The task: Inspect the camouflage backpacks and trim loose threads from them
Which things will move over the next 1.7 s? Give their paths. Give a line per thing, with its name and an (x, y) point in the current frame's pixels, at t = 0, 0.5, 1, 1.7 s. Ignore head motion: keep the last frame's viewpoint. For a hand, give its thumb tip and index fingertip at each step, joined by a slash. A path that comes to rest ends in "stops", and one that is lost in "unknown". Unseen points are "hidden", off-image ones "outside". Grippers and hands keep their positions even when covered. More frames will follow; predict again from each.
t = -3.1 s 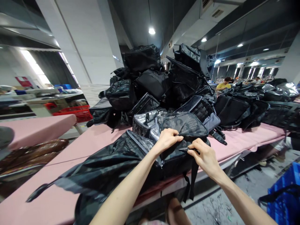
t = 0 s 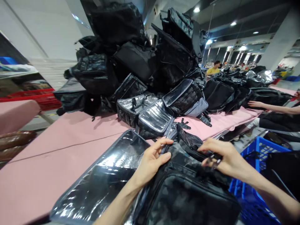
camouflage backpack with silver lining: (169, 184) (167, 198) (168, 201) (170, 202)
small black thread snips: (213, 162) (197, 176) (200, 180) (186, 188)
left hand: (171, 152)/(171, 143) (177, 188)/(176, 188) (177, 200)/(176, 208) (172, 211)/(173, 219)
right hand: (202, 159)/(199, 151) (191, 184)/(190, 185) (193, 189)/(194, 189) (189, 194)/(187, 194)

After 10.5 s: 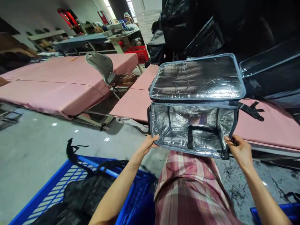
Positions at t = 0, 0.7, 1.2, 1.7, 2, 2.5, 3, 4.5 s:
camouflage backpack with silver lining: (193, 116) (194, 126) (190, 141) (190, 148) (197, 140) stops
small black thread snips: (233, 141) (244, 152) (205, 133) (216, 139) (224, 122) (224, 120) (225, 124) hidden
left hand: (160, 135)/(160, 138) (154, 142)/(149, 154) (154, 154)/(145, 161) (148, 163)/(139, 171) (155, 146)/(150, 155) (202, 127)/(200, 124) (202, 126)/(202, 126) (199, 118)/(200, 119)
right hand: (224, 139)/(224, 139) (233, 148)/(237, 153) (214, 133)/(205, 127) (221, 134)/(213, 135) (225, 124)/(222, 124) (221, 118)/(222, 121) (224, 125)/(225, 120) (219, 125)/(219, 125)

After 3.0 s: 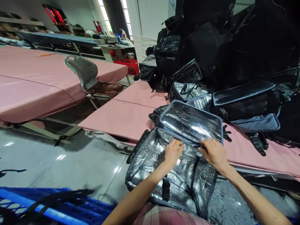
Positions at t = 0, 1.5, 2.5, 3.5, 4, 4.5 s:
left hand: (182, 146)/(182, 145) (179, 138)/(180, 139) (180, 145)/(181, 149) stops
right hand: (200, 146)/(201, 142) (196, 146)/(196, 145) (197, 148)/(196, 146) (193, 144)/(192, 143) stops

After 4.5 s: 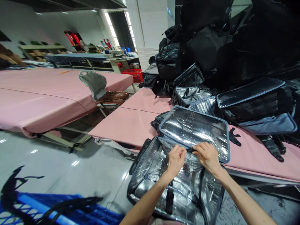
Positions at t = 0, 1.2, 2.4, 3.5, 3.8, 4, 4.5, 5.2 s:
left hand: (184, 151)/(186, 154) (169, 142)/(172, 143) (170, 145)/(171, 147) (172, 142)/(174, 142) (178, 140)/(179, 143) (177, 140)/(178, 143) (186, 143)/(185, 145) (186, 142)/(184, 144)
right hand: (195, 150)/(194, 149) (184, 143)/(184, 144) (182, 145)/(182, 144) (194, 147)/(195, 146) (198, 148)/(197, 146) (194, 147)/(193, 145) (201, 150)/(200, 148) (200, 148)/(199, 148)

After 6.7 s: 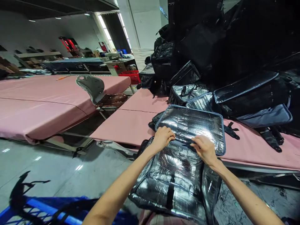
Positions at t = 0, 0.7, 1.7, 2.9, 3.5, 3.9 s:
left hand: (174, 137)/(173, 138) (174, 134)/(173, 137) (164, 131)/(164, 133) stops
right hand: (193, 143)/(192, 140) (185, 138)/(184, 137) (179, 135)/(178, 134) (177, 136)/(178, 135) (178, 135)/(179, 136) (186, 137)/(187, 135)

